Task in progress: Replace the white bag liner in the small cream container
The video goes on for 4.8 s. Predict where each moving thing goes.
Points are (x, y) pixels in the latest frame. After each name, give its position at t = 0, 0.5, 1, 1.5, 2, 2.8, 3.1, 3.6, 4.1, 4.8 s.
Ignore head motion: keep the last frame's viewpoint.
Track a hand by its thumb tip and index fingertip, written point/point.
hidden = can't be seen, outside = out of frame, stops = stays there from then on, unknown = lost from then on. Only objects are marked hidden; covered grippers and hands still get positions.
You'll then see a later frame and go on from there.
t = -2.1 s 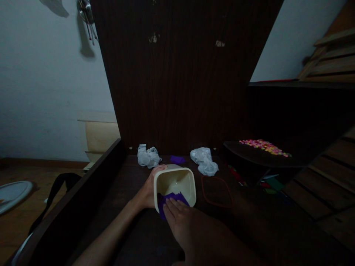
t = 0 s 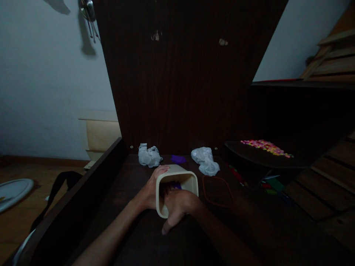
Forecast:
small cream plastic container: (176, 189) (176, 189) (177, 187) (184, 181) (179, 187) (178, 190) (177, 189) (180, 189) (176, 186) (176, 188)
purple cleaning cloth: (173, 186) (171, 200) (178, 194) (175, 196) (172, 199) (172, 185) (172, 192) (182, 201) (172, 184) (176, 202)
left hand: (172, 209)/(168, 172) (170, 204)/(167, 170) (171, 206)/(167, 165) (171, 194)/(170, 168) (173, 198)/(168, 168) (174, 202)/(169, 173) (172, 197)/(168, 171) (174, 201)/(171, 170) (171, 198)/(167, 169) (171, 199)/(166, 167)
right hand: (164, 237)/(162, 194) (170, 264)/(161, 204) (180, 206)/(173, 201) (167, 194)/(166, 192) (160, 237)/(161, 200) (165, 239)/(163, 195) (165, 243)/(157, 198) (179, 226)/(172, 204) (166, 233)/(163, 202) (173, 243)/(167, 207)

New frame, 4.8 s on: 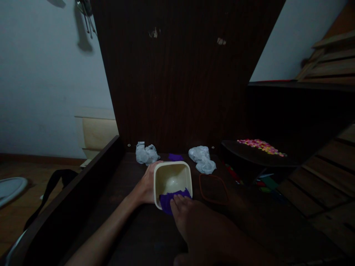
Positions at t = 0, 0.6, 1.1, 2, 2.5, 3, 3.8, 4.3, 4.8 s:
purple cleaning cloth: (173, 199) (172, 183) (166, 193) (170, 184) (166, 195) (172, 193) (167, 193) (173, 192) (170, 185)
right hand: (169, 239)/(164, 204) (165, 233)/(162, 195) (163, 237)/(154, 198) (162, 233)/(160, 198) (165, 220)/(157, 200) (175, 246)/(167, 201) (163, 229)/(155, 198) (173, 243)/(175, 214) (161, 237)/(161, 203)

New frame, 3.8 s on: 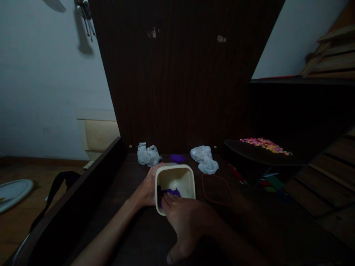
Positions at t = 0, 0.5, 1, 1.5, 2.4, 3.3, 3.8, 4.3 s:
small cream plastic container: (175, 188) (178, 190) (176, 189) (175, 188) (182, 183) (173, 184) (176, 186) (175, 188)
purple cleaning cloth: (169, 194) (175, 193) (172, 186) (169, 200) (176, 192) (161, 195) (179, 194) (169, 183)
left hand: (167, 196)/(165, 168) (171, 201)/(168, 169) (170, 198)/(167, 170) (168, 197)/(165, 168) (169, 196)/(165, 165) (168, 193)/(161, 167) (170, 200)/(163, 168) (170, 203)/(163, 170)
right hand: (165, 231)/(157, 200) (176, 246)/(177, 216) (164, 239)/(163, 204) (169, 228)/(160, 205) (179, 215)/(170, 195) (152, 222)/(153, 194) (171, 232)/(176, 200) (161, 235)/(162, 197)

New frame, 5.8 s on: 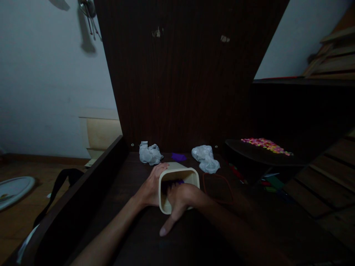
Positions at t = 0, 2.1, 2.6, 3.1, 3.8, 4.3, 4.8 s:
purple cleaning cloth: (173, 184) (176, 177) (167, 176) (166, 182) (165, 191) (186, 191) hidden
left hand: (173, 201)/(169, 169) (171, 201)/(166, 167) (172, 200)/(167, 168) (171, 204)/(167, 170) (171, 199)/(168, 167) (171, 199)/(168, 166) (176, 218)/(172, 170)
right hand: (165, 236)/(164, 198) (163, 194)/(165, 197) (164, 196)/(164, 197) (162, 193)/(164, 189) (165, 202)/(167, 204) (192, 194)/(179, 190) unknown

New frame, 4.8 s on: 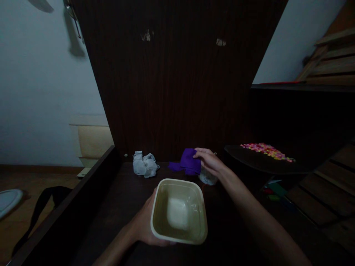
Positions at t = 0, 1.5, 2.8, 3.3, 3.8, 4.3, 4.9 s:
small cream plastic container: (179, 211) (172, 193) (174, 191) stops
white plastic bag: (145, 165) (145, 165) (145, 165) (143, 170) (143, 174) (145, 171) (146, 164)
left hand: (173, 247)/(169, 187) (174, 219)/(161, 178) (150, 183)/(148, 167) (137, 179)/(134, 169) (139, 181)/(131, 173) (148, 175)/(143, 170) (140, 161)/(143, 163)

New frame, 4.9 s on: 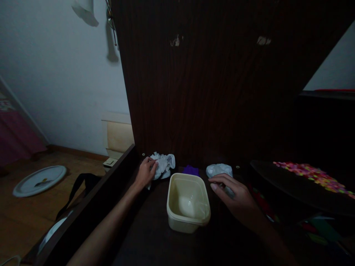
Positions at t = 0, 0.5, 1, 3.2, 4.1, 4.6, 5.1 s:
white plastic bag: (161, 166) (163, 160) (164, 151) (183, 156) (183, 191) (183, 197) (182, 196)
right hand: (212, 184)/(207, 184) (182, 154)/(180, 154) (171, 148)/(172, 147) (208, 154)/(192, 151) (242, 214)/(219, 222) (217, 187)/(206, 170) (197, 180)/(194, 181)

